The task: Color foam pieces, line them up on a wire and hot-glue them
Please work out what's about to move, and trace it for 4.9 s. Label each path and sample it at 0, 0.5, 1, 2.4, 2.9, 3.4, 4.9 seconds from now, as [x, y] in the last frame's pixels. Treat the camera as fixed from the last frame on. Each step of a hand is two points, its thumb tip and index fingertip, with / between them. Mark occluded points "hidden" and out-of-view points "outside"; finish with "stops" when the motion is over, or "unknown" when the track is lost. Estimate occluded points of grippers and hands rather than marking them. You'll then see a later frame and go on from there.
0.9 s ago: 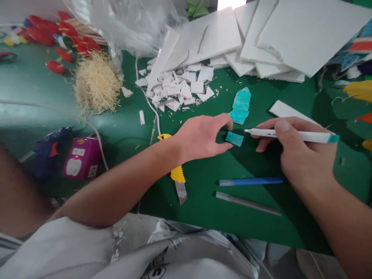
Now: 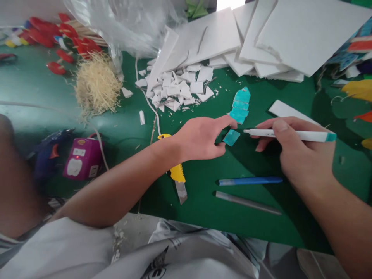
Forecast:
white marker with teal end: [290, 135] [282, 135] [279, 136] [280, 133] [279, 133] [280, 133] [285, 133]
left hand: [218, 144]/[232, 129] [225, 142]/[227, 129] stops
right hand: [268, 121]/[255, 130] [261, 122]/[251, 130] [257, 123]/[249, 136] [260, 122]/[251, 132] [259, 121]/[251, 129] [259, 122]/[251, 130] [260, 123]/[253, 132]

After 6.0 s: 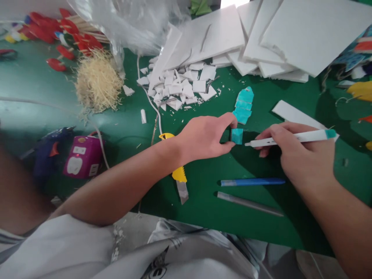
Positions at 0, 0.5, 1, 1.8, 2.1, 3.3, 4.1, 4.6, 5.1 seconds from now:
white marker with teal end: [291, 139] [314, 141] [325, 145] [307, 144] [297, 144] [289, 139] [248, 172] [267, 174] [267, 174]
clear teal-tinted marker cap: hidden [228, 129] [237, 131] [238, 136] [240, 139] [241, 139] [237, 170] [240, 172] [240, 172]
blue marker: [253, 182] [253, 182] [253, 182] [253, 182] [253, 182] [253, 182] [234, 187] [259, 195] [259, 195]
left hand: [229, 143]/[230, 128] [231, 128]/[256, 99] [232, 132]/[256, 110] [243, 141]/[241, 140] [242, 143]/[239, 147] [242, 143]/[241, 142] [243, 166]/[233, 160] [220, 134]/[237, 125] [223, 140]/[234, 130]
right hand: [263, 124]/[257, 140] [282, 129]/[272, 129] [294, 135]/[278, 133] [273, 135]/[270, 134] [266, 134]/[263, 138] [252, 185]/[272, 189] [252, 180]/[253, 193] [248, 181]/[251, 190] [248, 180]/[251, 189]

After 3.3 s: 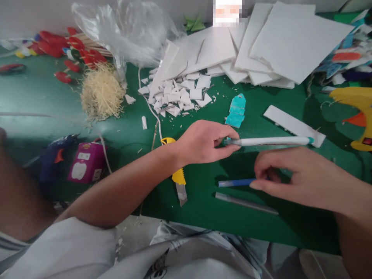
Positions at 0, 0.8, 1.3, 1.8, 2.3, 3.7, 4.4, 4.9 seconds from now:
white marker with teal end: [272, 141] [241, 172] [256, 172] stops
clear teal-tinted marker cap: [232, 142] [231, 170] stops
grey marker: [247, 204] [247, 204] [247, 204] [247, 204] [247, 204] [263, 159] [255, 155] [262, 157]
clear grey marker cap: [223, 197] [223, 197] [223, 197] [223, 197] [223, 197] [242, 152] [239, 152] [242, 152]
blue marker: [243, 183] [230, 187] [252, 192] stops
left hand: [236, 146]/[235, 145] [238, 167]/[229, 162] [216, 138]/[232, 129] [219, 143]/[229, 134] [225, 145]/[226, 138] [250, 157]/[235, 148] [251, 160]/[228, 154] [252, 161]/[231, 157]
right hand: [245, 184]/[264, 187] [246, 180]/[248, 192] [243, 181]/[247, 190] [243, 180]/[246, 189] [240, 183]/[248, 191] [261, 156]/[256, 157] [247, 154]/[245, 152] [249, 155]/[259, 160]

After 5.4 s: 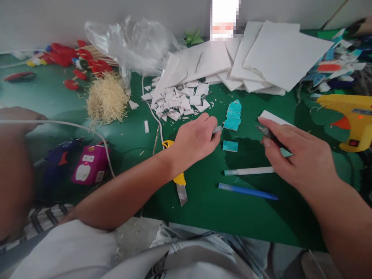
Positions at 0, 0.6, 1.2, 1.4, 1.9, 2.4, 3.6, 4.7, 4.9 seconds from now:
grey marker: [276, 139] [290, 141] [286, 149] [289, 146] [278, 150] [276, 155] [276, 144] stops
left hand: [213, 131]/[209, 132] [226, 151]/[225, 138] [223, 148]/[222, 141] stops
right hand: [267, 138]/[256, 119] [281, 137]/[275, 125] [260, 138]/[255, 137] [251, 135]/[255, 137] [249, 146]/[250, 159] [250, 156]/[247, 164] [247, 130]/[252, 141] [249, 134]/[250, 140] [250, 135]/[250, 140]

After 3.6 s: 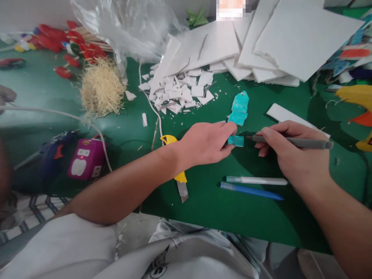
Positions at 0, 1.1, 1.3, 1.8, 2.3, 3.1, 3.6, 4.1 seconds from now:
grey marker: [289, 142] [286, 143] [286, 143] [284, 143] [281, 143] [282, 142] [277, 142] [286, 144]
right hand: [255, 126]/[260, 137] [257, 130]/[257, 136] [257, 131]/[258, 137] [255, 130]/[257, 136] [251, 132]/[256, 138] [253, 129]/[255, 134] [247, 131]/[251, 137] [255, 133]/[255, 139]

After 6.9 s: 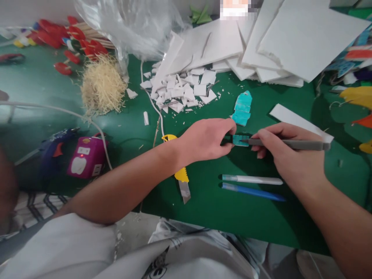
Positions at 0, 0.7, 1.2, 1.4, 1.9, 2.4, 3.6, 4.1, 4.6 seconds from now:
small teal foam rectangle: [241, 140] [241, 143] [241, 143] [241, 143] [241, 143] [241, 143] [228, 114] [228, 115] [227, 121]
grey marker: [286, 144] [306, 138] [318, 134] [324, 132] [316, 133] [315, 133] [273, 131] stops
clear grey marker cap: hidden hidden [225, 124] [227, 127] hidden hidden [213, 121] [213, 121] hidden
wide teal foam piece: [241, 119] [241, 119] [241, 119] [241, 119] [241, 119] [241, 119] [240, 119] [239, 135] [238, 136]
narrow teal foam strip: [242, 109] [242, 109] [242, 109] [242, 109] [242, 109] [242, 109] [243, 110] [241, 126] [240, 128]
left hand: [227, 143]/[229, 137] [226, 136]/[229, 128] [219, 126]/[218, 125] [224, 127]/[222, 128] [234, 140]/[242, 123] [233, 142]/[247, 131] [220, 119]/[225, 99] [220, 121]/[226, 101] [218, 126]/[225, 108]
right hand: [254, 131]/[254, 139] [271, 119]/[272, 126] [283, 116]/[274, 109] [322, 113]/[285, 111] [287, 121]/[279, 111] [283, 119]/[278, 110] [244, 138]/[247, 108] [245, 140]/[245, 115] [244, 140]/[242, 118]

